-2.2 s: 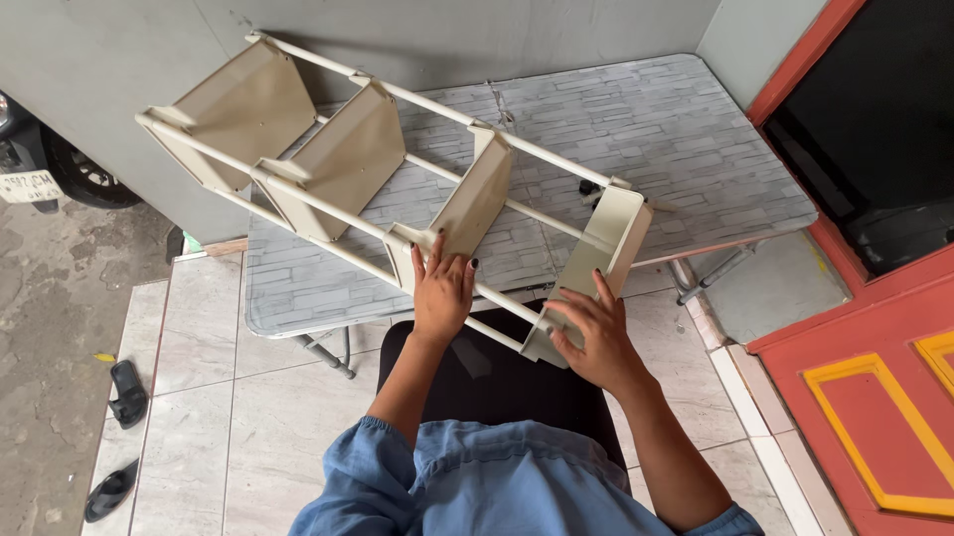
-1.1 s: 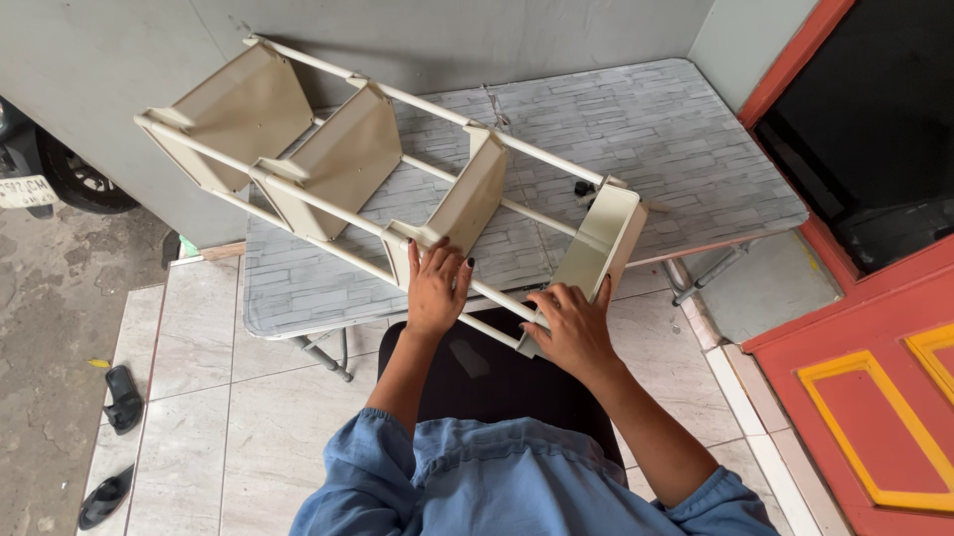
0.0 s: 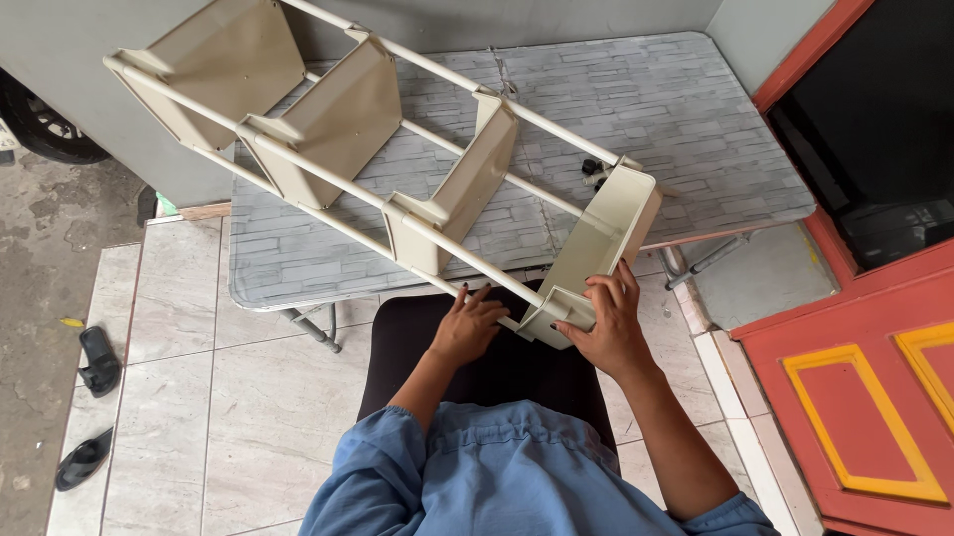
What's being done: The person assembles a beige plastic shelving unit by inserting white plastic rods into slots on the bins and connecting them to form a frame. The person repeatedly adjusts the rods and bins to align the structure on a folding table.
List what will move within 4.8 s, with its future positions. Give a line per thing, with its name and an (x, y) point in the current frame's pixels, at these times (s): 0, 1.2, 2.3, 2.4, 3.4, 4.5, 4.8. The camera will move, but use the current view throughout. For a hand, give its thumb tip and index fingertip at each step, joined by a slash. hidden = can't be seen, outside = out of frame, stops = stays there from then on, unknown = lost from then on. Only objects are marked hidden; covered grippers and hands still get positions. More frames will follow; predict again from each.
beige plastic bin: (593, 253) (613, 256) stops
left hand: (498, 329)/(507, 309) (514, 331)/(521, 324) (533, 328)/(520, 338) (534, 326)/(524, 335) (537, 312)/(527, 310) (526, 311)/(519, 316) (531, 312)/(520, 315)
right hand: (555, 329)/(585, 292) (584, 333)/(615, 302) (573, 329)/(591, 296) (573, 327)/(592, 295) (569, 323)/(598, 292) (566, 319)/(591, 282) (582, 330)/(608, 298)

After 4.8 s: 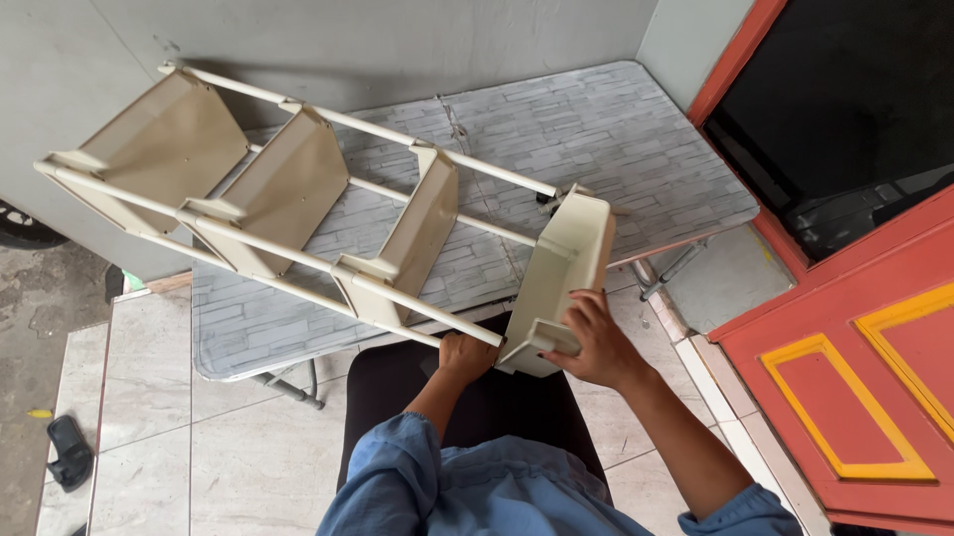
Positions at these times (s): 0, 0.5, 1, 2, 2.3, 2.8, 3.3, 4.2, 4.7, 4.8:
beige plastic bin: (559, 278) (588, 274) (628, 301) (645, 228) (656, 217) (686, 182) (680, 172) (664, 178) stops
left hand: (500, 344)/(489, 348) (500, 332)/(502, 316) (534, 288)/(517, 289) (559, 263)/(525, 256) (579, 262)/(544, 247) (566, 258)/(533, 243) (545, 282)/(515, 266) (515, 288)/(483, 269) (463, 314)/(445, 300) (440, 321)/(426, 305)
right hand: (542, 358)/(564, 323) (607, 335)/(620, 306) (713, 334)/(713, 296) (762, 330)/(733, 305) (668, 290)/(680, 289) (704, 229)/(720, 251) (695, 206)/(715, 230) (591, 219)/(625, 211) (542, 249)/(539, 237) (526, 258)/(520, 246)

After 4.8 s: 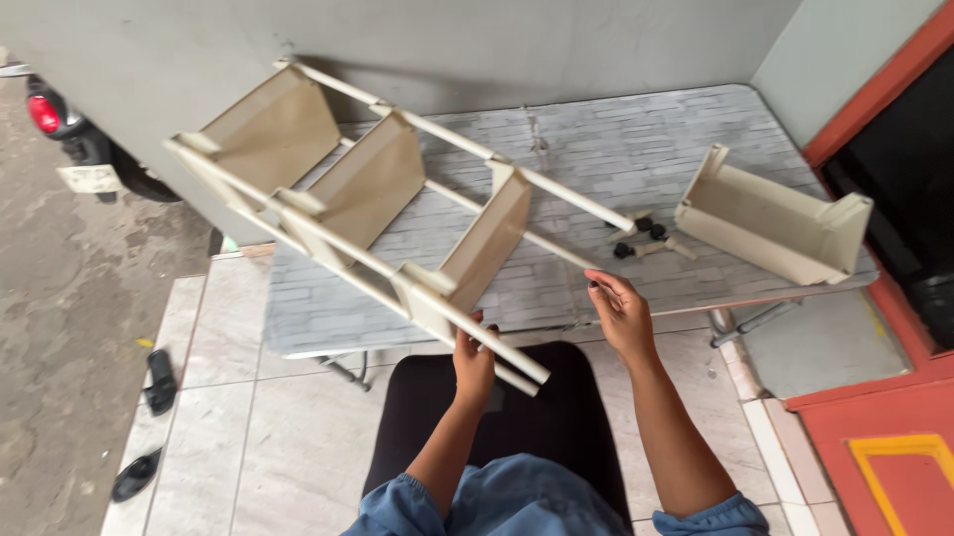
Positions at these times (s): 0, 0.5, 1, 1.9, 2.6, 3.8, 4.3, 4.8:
beige three-tier shelf frame: (361, 188) (352, 190) (363, 205) (371, 206) (369, 202) (368, 204) (368, 205) (365, 216)
white plastic rod: (496, 344) (476, 325) (482, 346) (490, 343) (485, 345) (482, 347) (499, 344) (608, 316)
white plastic rod: (560, 252) (559, 248) (574, 270) stops
left hand: (493, 335)/(481, 316) (386, 279)/(382, 266) (393, 285)/(374, 278) (436, 254)/(417, 289) (422, 248)/(431, 279) (433, 252)/(415, 286) (433, 251)/(414, 283) (471, 242)/(455, 259)
right hand: (593, 287)/(588, 273) (502, 350)/(500, 329) (525, 378)/(525, 360) (526, 360)/(539, 385) (515, 362)/(528, 380) (512, 369)/(532, 370) (544, 366)/(550, 392) (624, 345)/(609, 336)

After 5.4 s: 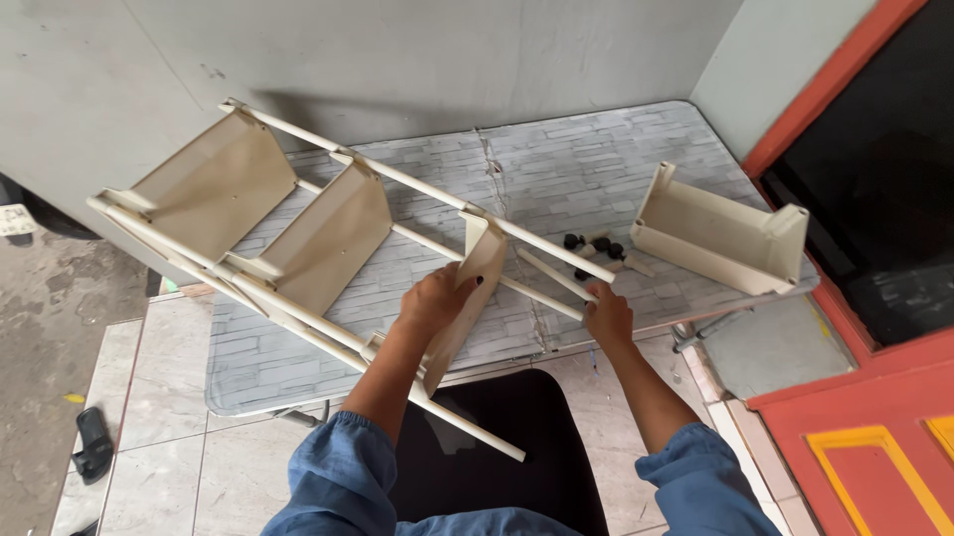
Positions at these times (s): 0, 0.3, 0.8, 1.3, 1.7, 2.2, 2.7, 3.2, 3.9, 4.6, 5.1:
beige three-tier shelf frame: (317, 246) (319, 246) (311, 254) (310, 246) (304, 255) (290, 248) (281, 236) (268, 254) (267, 252) stops
white plastic rod: (471, 427) (471, 427) (471, 427) (456, 428) (447, 431) (415, 458) (420, 461) (444, 377) (440, 381) (454, 365) (452, 365)
white plastic rod: (541, 298) (541, 298) (541, 298) (535, 302) (534, 305) (534, 328) (504, 399) (484, 441) stops
left hand: (476, 280)/(457, 262) (477, 280)/(460, 273) (470, 276)/(456, 272) (285, 326)/(299, 309) (283, 364)/(288, 355) (303, 362)/(311, 354) (299, 327)/(309, 327) (328, 267)/(331, 274) (372, 275)/(373, 293) (375, 268)/(375, 293) (375, 267)/(376, 293)
right hand: (589, 303)/(590, 291) (582, 302)/(585, 289) (585, 327)/(588, 312) (483, 425)/(481, 415) (469, 436)/(467, 423) (447, 463)/(443, 451) (448, 461)/(442, 438) (504, 394)/(496, 366) (492, 400)/(513, 384) (502, 377)/(524, 385) (501, 377)/(519, 381)

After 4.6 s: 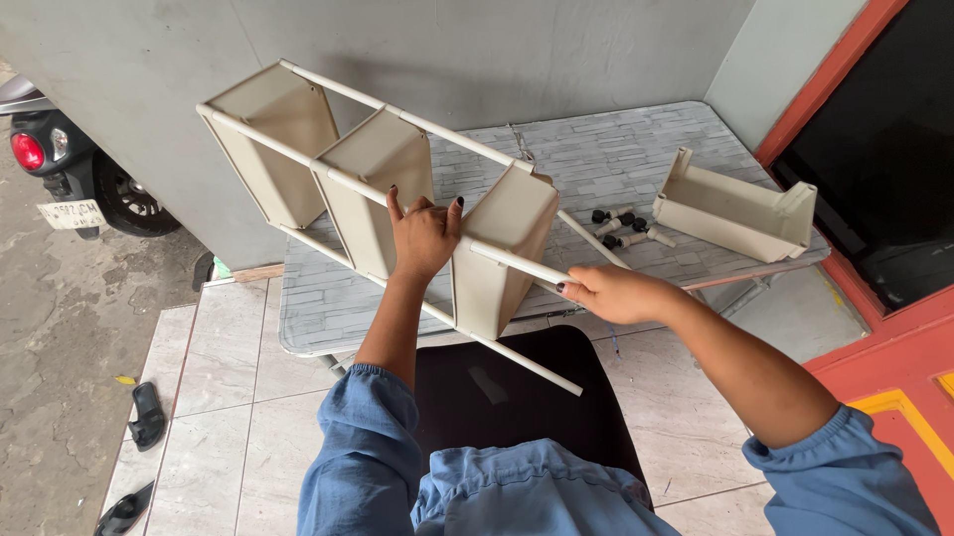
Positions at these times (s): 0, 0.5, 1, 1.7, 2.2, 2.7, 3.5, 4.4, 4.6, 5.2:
beige three-tier shelf frame: (376, 182) (374, 181) (375, 185) (382, 175) (393, 171) (387, 171) (386, 182) (387, 189) (400, 184) (401, 194)
white plastic rod: (529, 266) (527, 266) (530, 270) (611, 253) (591, 253) (583, 238) (597, 260) stops
white plastic rod: (534, 368) (534, 368) (534, 368) (534, 368) (534, 368) (534, 368) (534, 368) (504, 366) (501, 359) (507, 347)
left hand: (457, 201)/(451, 228) (456, 200)/(451, 228) (455, 205)/(451, 231) (465, 198)/(451, 217) (501, 204)/(476, 197) (499, 205)/(475, 207) (459, 203)/(456, 190) (362, 301)/(353, 298) (354, 295)/(338, 296) (386, 262)/(356, 262)
right hand: (561, 289)/(578, 301) (561, 289)/(573, 298) (565, 296)/(587, 290) (626, 304)/(614, 300) (605, 291)/(600, 274) (601, 277)/(590, 262) (544, 339)/(540, 329) (517, 381)/(510, 363) (521, 377)/(514, 358) (533, 365)/(523, 347)

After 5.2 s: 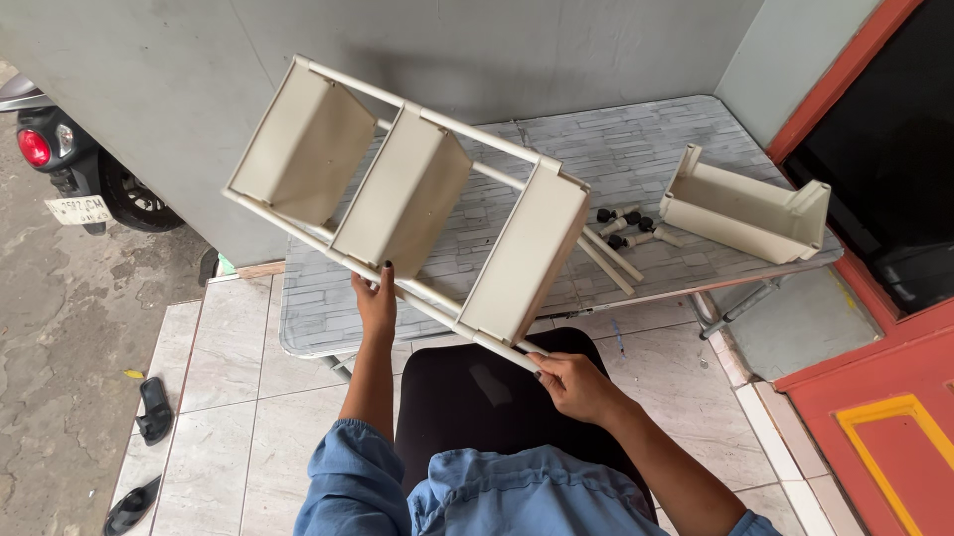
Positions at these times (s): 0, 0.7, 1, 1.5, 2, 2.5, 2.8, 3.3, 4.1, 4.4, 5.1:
beige three-tier shelf frame: (402, 197) (407, 205) (402, 205) (404, 214) (406, 215) (403, 214) (405, 212) (403, 211) (409, 211) (417, 204) (422, 200)
white plastic rod: (511, 354) (523, 338) (529, 342) (536, 349) (537, 349) (536, 349) (537, 351) (533, 342) (573, 317) (612, 287) (599, 237)
left hand: (388, 266)/(359, 265) (394, 245)/(346, 235) (451, 260)/(453, 278) (482, 276)/(457, 309) (481, 273)/(460, 309) (481, 270)/(459, 302) (482, 271)/(461, 302) (479, 270)/(458, 305) (490, 272)/(482, 259) (542, 256)/(524, 219) (552, 253)/(531, 219)
right hand: (538, 373)/(528, 354) (550, 355)/(538, 335) (566, 362)/(556, 374) (573, 368)/(581, 395) (571, 374)/(584, 388) (575, 382)/(591, 374) (567, 383)/(591, 383) (579, 363)/(593, 393) (613, 361)/(615, 353) (634, 343)/(632, 334) (622, 275)/(622, 261)

